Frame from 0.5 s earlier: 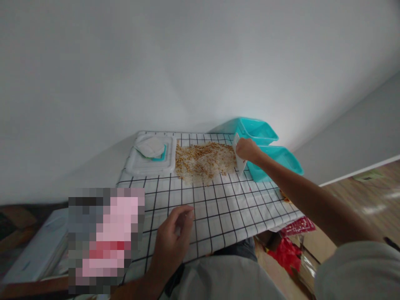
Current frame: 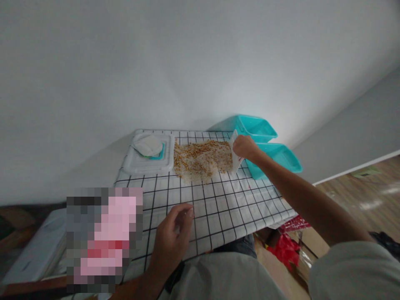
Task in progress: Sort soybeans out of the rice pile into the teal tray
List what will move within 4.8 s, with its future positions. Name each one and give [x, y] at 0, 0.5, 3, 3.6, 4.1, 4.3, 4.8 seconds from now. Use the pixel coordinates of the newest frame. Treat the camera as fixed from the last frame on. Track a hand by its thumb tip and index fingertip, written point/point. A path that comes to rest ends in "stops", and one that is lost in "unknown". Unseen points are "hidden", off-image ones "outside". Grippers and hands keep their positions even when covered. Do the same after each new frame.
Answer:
white slotted plastic plate: hidden [232, 146] [216, 135] stops
left hand: [193, 213]/[192, 208] [191, 211]/[191, 208] [191, 212]/[190, 211] [192, 212]/[190, 210] [193, 211]/[192, 210] [193, 210]/[192, 209] [201, 215]/[201, 214]

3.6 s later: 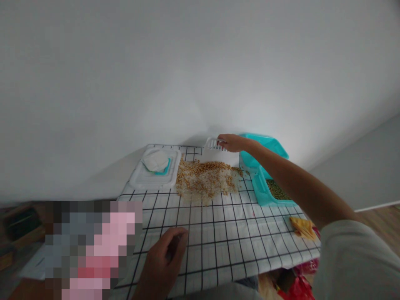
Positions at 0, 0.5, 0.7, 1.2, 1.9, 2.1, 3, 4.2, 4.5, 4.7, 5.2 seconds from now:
white slotted plastic plate: [220, 152] [220, 153] [219, 153] [219, 156] [221, 158] [221, 158] [222, 164] [222, 170] [221, 172] stops
left hand: [186, 239]/[186, 236] [188, 238]/[188, 235] [188, 238]/[188, 234] [196, 244]/[196, 242] [213, 240]/[216, 236] [197, 209]/[197, 202] [201, 205]/[202, 198] [207, 204]/[209, 198] [207, 203]/[208, 198] [207, 199]/[208, 193] [216, 174]/[214, 159]
right hand: [218, 148]/[218, 144] [221, 145]/[218, 145] [220, 146]/[218, 146] [221, 148]/[218, 148] [224, 150]/[220, 149] [223, 150]/[220, 149] [225, 155]/[222, 155] [227, 162]/[223, 162] [226, 165]/[222, 165] stops

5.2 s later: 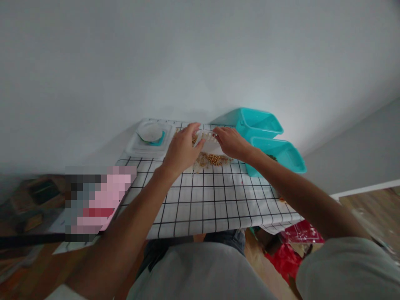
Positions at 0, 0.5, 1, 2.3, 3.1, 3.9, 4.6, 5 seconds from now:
white slotted plastic plate: [211, 143] [216, 142] [220, 148] [214, 145] [223, 150] [242, 165] [238, 163] [241, 166]
left hand: [203, 142]/[201, 126] [201, 139]/[200, 136] [205, 145]/[205, 140] [202, 142]/[206, 134] [211, 141]/[214, 134] [225, 151]/[231, 151] [220, 152]/[224, 153] [221, 154]/[225, 153]
right hand: [216, 137]/[213, 137] [236, 143]/[232, 138] [238, 153]/[240, 145] [232, 147]/[231, 144] [240, 163]/[240, 159] [255, 181]/[256, 178] stops

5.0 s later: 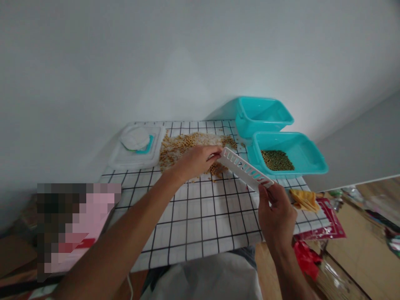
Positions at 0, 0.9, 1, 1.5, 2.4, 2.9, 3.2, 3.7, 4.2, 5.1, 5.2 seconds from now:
white slotted plastic plate: [244, 170] [241, 168] [240, 169] [235, 171] [233, 166] [233, 168] [233, 170] [237, 174] [235, 173] [237, 179] [237, 183]
left hand: [219, 157]/[224, 155] [217, 158]/[221, 157] [216, 158]/[220, 158] [210, 160]/[214, 159] [209, 158]/[212, 158] [210, 159]/[213, 159] [209, 163]/[212, 162] [210, 168]/[214, 164] [210, 167]/[212, 166] [209, 169]/[214, 166] [207, 174]/[212, 171]
right hand: [261, 187]/[262, 182] [259, 187]/[259, 181] [258, 187]/[258, 181] [255, 187]/[254, 181] [254, 182]/[253, 176] [255, 183]/[253, 177] [255, 185]/[253, 180] [258, 190]/[257, 182] [256, 188]/[254, 182] [258, 198]/[257, 189] [259, 202]/[258, 191]

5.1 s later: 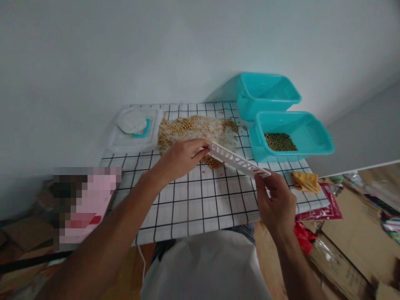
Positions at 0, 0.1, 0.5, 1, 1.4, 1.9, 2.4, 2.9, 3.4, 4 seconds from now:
white slotted plastic plate: [237, 161] [237, 164] [212, 205] [203, 201] [213, 205] [183, 172] [189, 146] [184, 146] [184, 147] [188, 150]
left hand: [208, 151]/[213, 148] [206, 156]/[212, 152] [174, 207]/[189, 198] [169, 197]/[183, 185] [180, 202]/[195, 191] [162, 188]/[169, 176] [173, 166]/[172, 161] [166, 166]/[163, 152] [167, 165]/[161, 148] [168, 165]/[165, 152]
right hand: [258, 179]/[257, 171] [259, 183]/[258, 172] [249, 216]/[235, 208] [233, 220]/[210, 208] [238, 223]/[220, 210] [227, 168]/[221, 148] [222, 138]/[217, 133] [217, 139]/[212, 138] [217, 142]/[212, 140] [220, 145]/[216, 146]

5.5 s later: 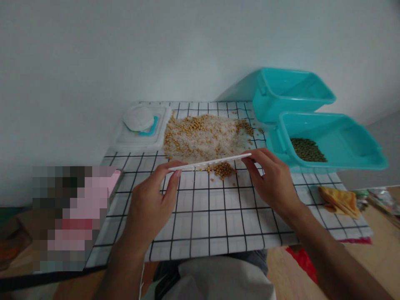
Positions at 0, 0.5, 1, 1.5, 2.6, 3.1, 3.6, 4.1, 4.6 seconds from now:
white slotted plastic plate: [210, 163] [211, 168] [217, 165] [217, 169] [218, 170] [219, 174] [219, 176] [218, 181] [225, 194]
left hand: [181, 175]/[183, 165] [181, 178]/[187, 169] [184, 176]/[189, 166] [185, 178]/[191, 168] [185, 178]/[192, 168] [185, 182]/[191, 172] [184, 183]/[191, 172] [180, 188]/[190, 177] [177, 203]/[194, 191]
right hand: [247, 160]/[241, 160] [248, 166]/[241, 164] [252, 163]/[246, 160] [253, 168]/[246, 163] [254, 169]/[246, 165] [256, 174]/[248, 169] [256, 176]/[247, 171] [258, 181]/[248, 176] [270, 197]/[258, 186]

